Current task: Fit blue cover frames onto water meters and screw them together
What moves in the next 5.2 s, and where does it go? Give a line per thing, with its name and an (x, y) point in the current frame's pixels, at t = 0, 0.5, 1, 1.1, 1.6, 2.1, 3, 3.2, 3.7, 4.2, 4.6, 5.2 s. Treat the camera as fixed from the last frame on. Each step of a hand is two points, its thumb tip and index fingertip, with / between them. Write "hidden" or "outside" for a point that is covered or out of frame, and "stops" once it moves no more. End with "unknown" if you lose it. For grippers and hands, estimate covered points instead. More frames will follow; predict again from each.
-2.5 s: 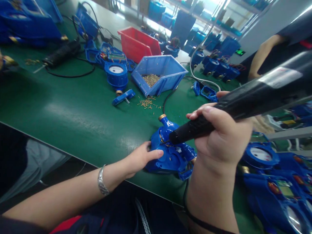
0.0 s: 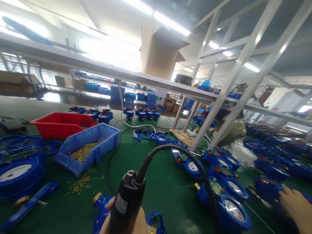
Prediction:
black electric screwdriver: hidden hidden (123, 213) (130, 207) (178, 174) (166, 179) (168, 182) stops

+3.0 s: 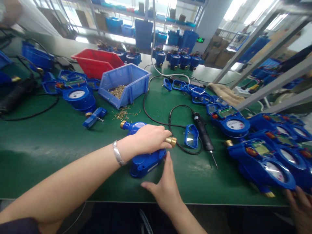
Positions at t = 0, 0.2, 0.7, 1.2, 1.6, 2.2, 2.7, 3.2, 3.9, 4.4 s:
blue water meter with fitted cover: (145, 153) (143, 153) (148, 162) (155, 165) (156, 162) (157, 158) (156, 156) (163, 164) (145, 140) (132, 151)
left hand: (171, 147)/(169, 138) (167, 143)/(166, 138) (137, 143)/(140, 134) (133, 170)/(139, 154) (141, 163)/(145, 153) (153, 160)/(154, 139) (137, 170)/(134, 149) (147, 197)/(147, 198) (144, 158)/(140, 139) (132, 148)/(136, 145)
right hand: (144, 179)/(166, 150) (136, 176)/(164, 152) (152, 183)/(165, 156) (162, 190)/(169, 154) (162, 185)/(166, 145) (159, 163)/(163, 134) (173, 153)/(177, 134) (182, 165)/(178, 142) (168, 139)/(163, 125) (136, 149)/(147, 125)

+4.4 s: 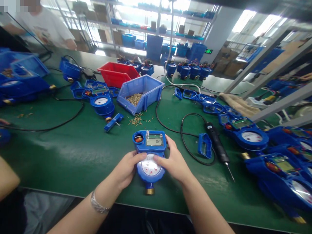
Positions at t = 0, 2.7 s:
left hand: (151, 153)/(153, 151) (149, 142)/(150, 137)
right hand: (153, 155)/(162, 132) (160, 136)/(157, 134)

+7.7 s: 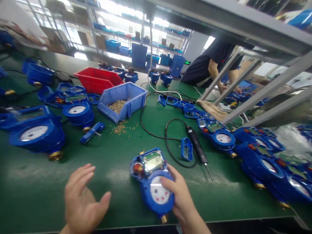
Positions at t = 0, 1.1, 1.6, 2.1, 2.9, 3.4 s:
blue water meter with exposed display: (155, 182) hidden (79, 148) stops
blue water meter with exposed display: (219, 135) (222, 136) (222, 139) (185, 163) (149, 157) (150, 150)
right hand: (163, 179)/(163, 163) (224, 125)/(228, 123) (221, 134)/(226, 132) (189, 159)/(191, 150) (179, 111)/(186, 102) unknown

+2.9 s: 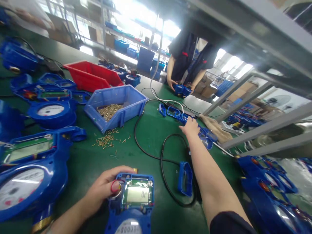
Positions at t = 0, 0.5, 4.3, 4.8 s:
blue water meter with exposed display: (131, 208) (136, 189) outside outside
left hand: (120, 182)/(134, 174) (127, 185)/(138, 175) unknown

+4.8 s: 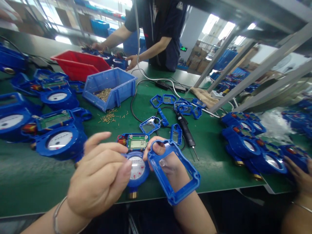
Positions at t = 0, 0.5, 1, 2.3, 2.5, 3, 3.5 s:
blue cover frame: (173, 171) (174, 171) (160, 152) (154, 151) stops
left hand: (134, 167)/(135, 172) (160, 193)/(164, 198) (116, 135)/(116, 138) (123, 146)/(125, 151) (121, 149)/(122, 153) (124, 147)/(124, 149) (122, 143)/(121, 146)
right hand: (154, 143)/(150, 149) (175, 150)/(157, 136) (172, 156)/(158, 132) (163, 154)/(154, 134) stops

